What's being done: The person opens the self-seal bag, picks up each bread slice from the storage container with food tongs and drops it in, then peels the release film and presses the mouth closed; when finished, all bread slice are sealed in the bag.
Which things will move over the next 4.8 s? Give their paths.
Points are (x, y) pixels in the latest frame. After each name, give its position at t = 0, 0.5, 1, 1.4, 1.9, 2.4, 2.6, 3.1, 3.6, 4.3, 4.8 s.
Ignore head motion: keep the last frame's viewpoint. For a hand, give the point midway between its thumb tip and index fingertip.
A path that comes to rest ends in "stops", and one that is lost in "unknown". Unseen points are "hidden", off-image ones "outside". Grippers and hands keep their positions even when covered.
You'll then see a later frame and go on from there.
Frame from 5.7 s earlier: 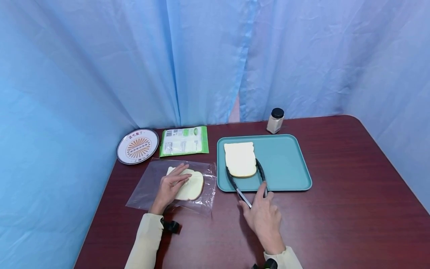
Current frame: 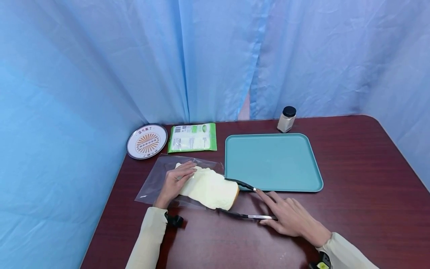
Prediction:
black and steel food tongs: (253, 203) (244, 199) (234, 194) (230, 192) (223, 189) (219, 187) (220, 187) (218, 186) (217, 184) (222, 184) (232, 187)
white bread slice: (214, 189) (206, 187) (199, 185) (196, 184) (192, 182) (189, 179) stops
right hand: (260, 204) (251, 200) (241, 196) (237, 193) (231, 190) (227, 187) (227, 187) (226, 186) (225, 185) (231, 185) (240, 188)

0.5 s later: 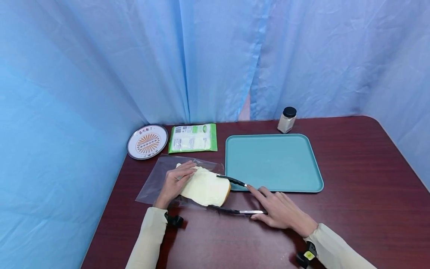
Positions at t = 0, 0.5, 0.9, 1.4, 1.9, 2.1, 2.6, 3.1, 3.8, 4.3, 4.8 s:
black and steel food tongs: (244, 200) (235, 195) (230, 193) (224, 190) (220, 187) (220, 188) (218, 186) (217, 185) (223, 185) (233, 187) (246, 184)
white bread slice: (206, 188) (200, 186) (196, 184) (193, 182) (189, 179) stops
right hand: (251, 201) (242, 196) (237, 193) (231, 190) (227, 187) (227, 188) (226, 187) (226, 185) (231, 185) (241, 188) (254, 185)

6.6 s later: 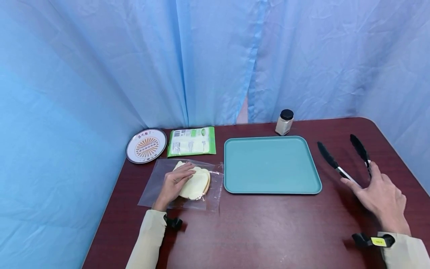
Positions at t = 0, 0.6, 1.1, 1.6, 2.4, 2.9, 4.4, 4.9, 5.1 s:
black and steel food tongs: (353, 166) (358, 171) (358, 172) (358, 174) stops
left hand: (198, 173) (197, 173) (198, 173) (197, 174) (199, 174) (200, 173) (205, 173) stops
right hand: (360, 169) (363, 173) (362, 173) (362, 174) (342, 155) (297, 156) (210, 222) (207, 232) (208, 229)

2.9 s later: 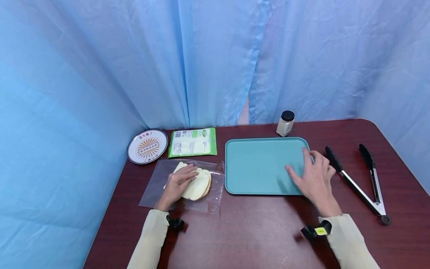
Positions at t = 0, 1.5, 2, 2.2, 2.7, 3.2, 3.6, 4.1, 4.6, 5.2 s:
left hand: (201, 174) (206, 174) (207, 171) (206, 171) (206, 171) (216, 168) (219, 167) (221, 168) stops
right hand: (298, 157) (211, 223) (208, 233) (209, 230) (210, 220) (231, 162) (224, 155) stops

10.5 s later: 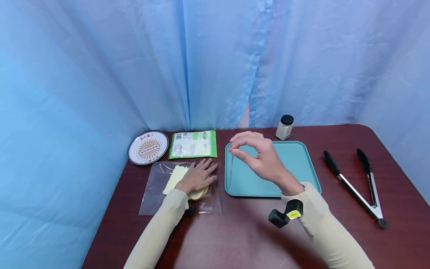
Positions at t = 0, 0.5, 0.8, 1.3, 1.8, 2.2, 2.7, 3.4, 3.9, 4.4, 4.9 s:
thin release film strip: (231, 172) (270, 158) (304, 162) (344, 187) (341, 195) (339, 193) stops
right hand: (235, 151) (277, 140) (310, 140) (344, 153) (328, 158) (323, 160) (319, 164) (322, 156) (286, 161) (231, 195) (202, 227)

